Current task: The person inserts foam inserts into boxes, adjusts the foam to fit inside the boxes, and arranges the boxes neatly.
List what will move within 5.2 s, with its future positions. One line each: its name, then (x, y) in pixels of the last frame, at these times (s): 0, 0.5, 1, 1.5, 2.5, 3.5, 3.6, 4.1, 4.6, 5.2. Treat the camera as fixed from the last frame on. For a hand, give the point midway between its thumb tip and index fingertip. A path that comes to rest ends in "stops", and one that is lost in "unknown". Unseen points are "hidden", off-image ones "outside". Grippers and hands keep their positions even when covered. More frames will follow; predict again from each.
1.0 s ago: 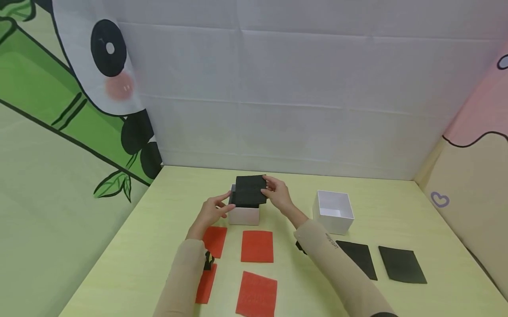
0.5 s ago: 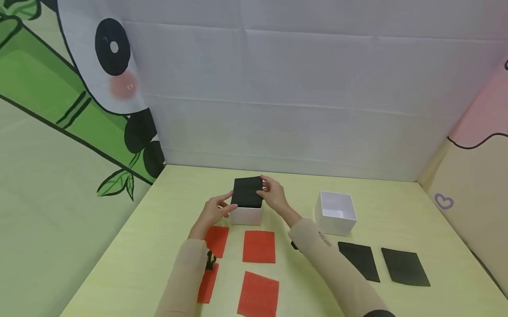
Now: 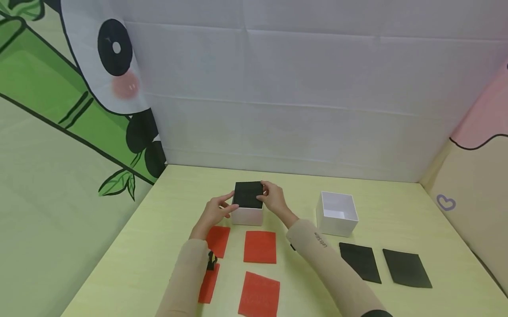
right hand: (250, 187) (249, 194) (247, 197) (239, 193) (229, 195) (226, 202) (226, 203) (227, 203) (235, 207) (246, 216)

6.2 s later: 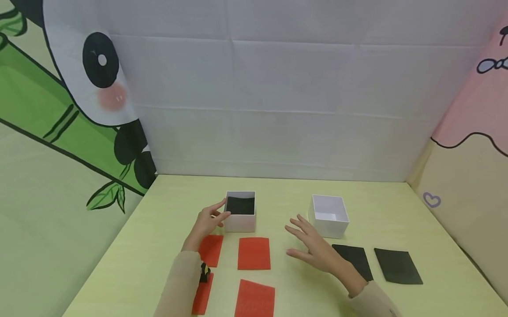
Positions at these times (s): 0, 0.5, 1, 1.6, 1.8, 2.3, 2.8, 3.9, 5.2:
black foam square: (355, 261) (355, 261) (355, 261) (355, 261) (355, 261) (352, 263) (352, 263) (352, 261) (325, 252)
right hand: (278, 238) (299, 248) (321, 257) (336, 263) (338, 263) (339, 263) (339, 262) (346, 255) (324, 244)

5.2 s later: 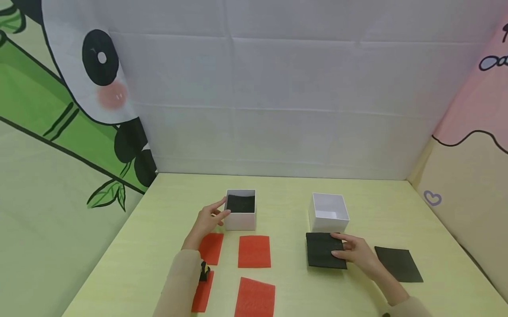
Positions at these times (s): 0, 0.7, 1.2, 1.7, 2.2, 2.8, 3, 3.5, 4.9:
black foam square: (325, 250) (309, 244) (297, 235) (288, 222) (278, 210) (264, 200) (259, 197) (246, 192) (239, 198)
right hand: (324, 243) (308, 237) (296, 228) (288, 214) (281, 200) (268, 191) (263, 188) (253, 183) (243, 189)

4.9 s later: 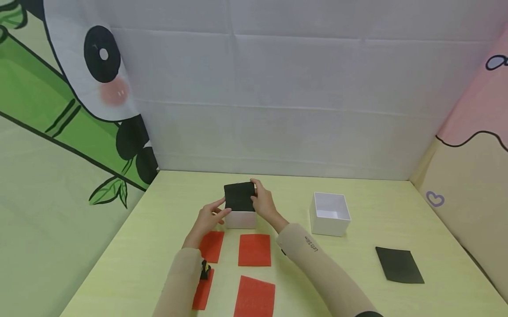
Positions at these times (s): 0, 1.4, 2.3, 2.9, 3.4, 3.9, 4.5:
right hand: (244, 187) (231, 198) (222, 208) (221, 211) (223, 207) (229, 209) (243, 213)

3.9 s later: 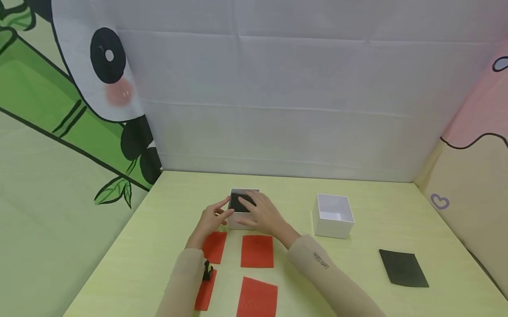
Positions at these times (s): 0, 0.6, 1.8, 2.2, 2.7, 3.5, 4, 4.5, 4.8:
right hand: (232, 209) (246, 214) (290, 246) (307, 254) (331, 260) (370, 268) (379, 274) (383, 277) (385, 275)

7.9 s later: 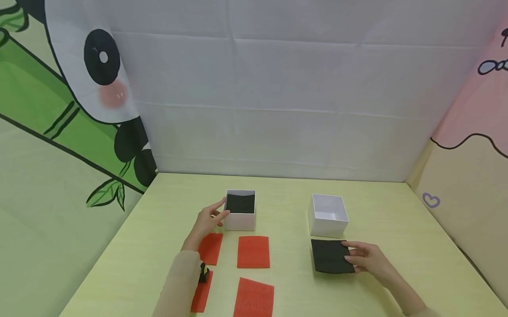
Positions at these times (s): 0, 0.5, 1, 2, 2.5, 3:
black foam square: (332, 256) (321, 251) (307, 243) (289, 223) (272, 212) (257, 201)
right hand: (336, 249) (325, 245) (312, 236) (292, 218) (276, 207) (261, 196)

